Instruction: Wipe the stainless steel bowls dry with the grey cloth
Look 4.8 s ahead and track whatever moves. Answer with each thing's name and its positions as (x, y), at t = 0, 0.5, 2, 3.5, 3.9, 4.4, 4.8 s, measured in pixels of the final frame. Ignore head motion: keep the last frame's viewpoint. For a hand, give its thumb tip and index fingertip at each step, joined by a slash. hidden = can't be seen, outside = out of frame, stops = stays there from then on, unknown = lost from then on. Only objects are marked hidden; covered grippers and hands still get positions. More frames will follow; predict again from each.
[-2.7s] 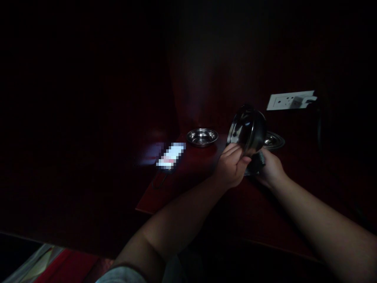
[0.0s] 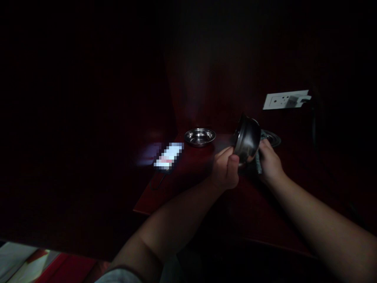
deep stainless steel bowl: (247, 139) (237, 126) (247, 142) (254, 143) (253, 140) (252, 137) (251, 134)
grey cloth: (260, 153) (252, 153) (258, 144) (272, 143) (269, 146) (262, 159) (259, 160)
left hand: (237, 157)/(244, 163) (235, 149)/(245, 143) (241, 153)/(239, 165) (248, 158)/(245, 170) (246, 157)/(247, 167) (248, 159)/(248, 165) (248, 156)/(249, 163)
right hand: (257, 140)/(252, 137) (249, 143)/(247, 140) (263, 146)/(262, 124) (277, 134)/(259, 137) (269, 136)/(255, 142) (262, 139)/(255, 145) (263, 137)/(254, 145)

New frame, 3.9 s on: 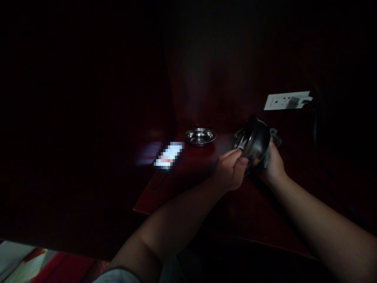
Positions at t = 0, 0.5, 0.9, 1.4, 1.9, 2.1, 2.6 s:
deep stainless steel bowl: (254, 141) (253, 138) (252, 135) (251, 131) (237, 123) (247, 128) (258, 147)
grey cloth: (270, 147) (262, 160) (259, 161) (258, 161) (260, 147) (268, 140) (275, 138)
left hand: (246, 159)/(247, 168) (248, 160)/(249, 166) (248, 157)/(250, 164) (249, 156)/(252, 161) (254, 156)/(256, 153) (256, 158)/(253, 165) (243, 158)/(242, 170)
right hand: (270, 137)/(255, 143) (262, 140)/(255, 146) (263, 138)/(255, 146) (262, 140)/(255, 144) (255, 147)/(250, 142) (265, 147)/(267, 129) (284, 139)/(271, 130)

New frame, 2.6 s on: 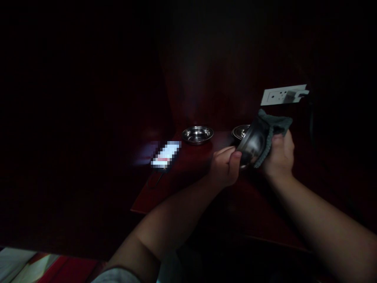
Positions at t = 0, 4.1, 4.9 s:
deep stainless steel bowl: (254, 141) (245, 140) (234, 131)
grey cloth: (271, 132) hidden (250, 143)
left hand: (239, 153)/(238, 166) (234, 153)/(232, 167) (211, 144)/(222, 149)

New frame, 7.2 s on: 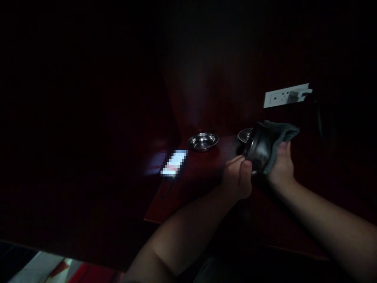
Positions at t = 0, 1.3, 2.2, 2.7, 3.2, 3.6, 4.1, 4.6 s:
deep stainless steel bowl: (260, 148) (258, 144) (247, 147) (241, 146) (243, 147) (242, 147) (229, 139) (241, 144)
grey cloth: (279, 140) hidden (253, 148) (248, 150) (254, 156) (250, 150) (245, 152) (267, 144)
left hand: (249, 162)/(254, 174) (244, 163)/(258, 172) (249, 159)/(251, 165) (239, 156)/(248, 161) (245, 166)/(245, 166) (245, 161)/(247, 165) (209, 144)/(221, 143) (212, 142)/(222, 143)

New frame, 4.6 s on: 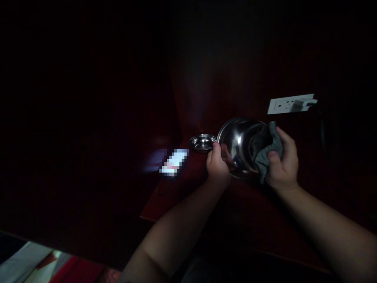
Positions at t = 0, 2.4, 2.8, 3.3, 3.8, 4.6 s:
deep stainless steel bowl: (243, 148) (262, 141) (252, 139) (265, 140) (272, 150) (264, 152)
grey cloth: (269, 150) hidden (275, 164) (277, 169) (283, 161) (281, 157)
left hand: (215, 143)/(224, 145) (275, 180)/(268, 169) (265, 172)/(268, 157) (273, 174)/(266, 181) (250, 158)/(247, 173) (240, 153)/(241, 166)

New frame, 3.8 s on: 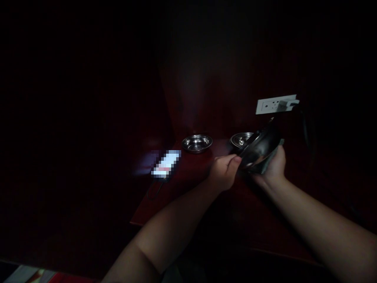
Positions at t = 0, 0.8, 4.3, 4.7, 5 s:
deep stainless steel bowl: (260, 148) (253, 150) (250, 147) (247, 147) (247, 146)
grey cloth: (271, 159) (269, 154) hidden (263, 145) (262, 144)
left hand: (239, 156)/(238, 172) (230, 152)/(232, 166) stops

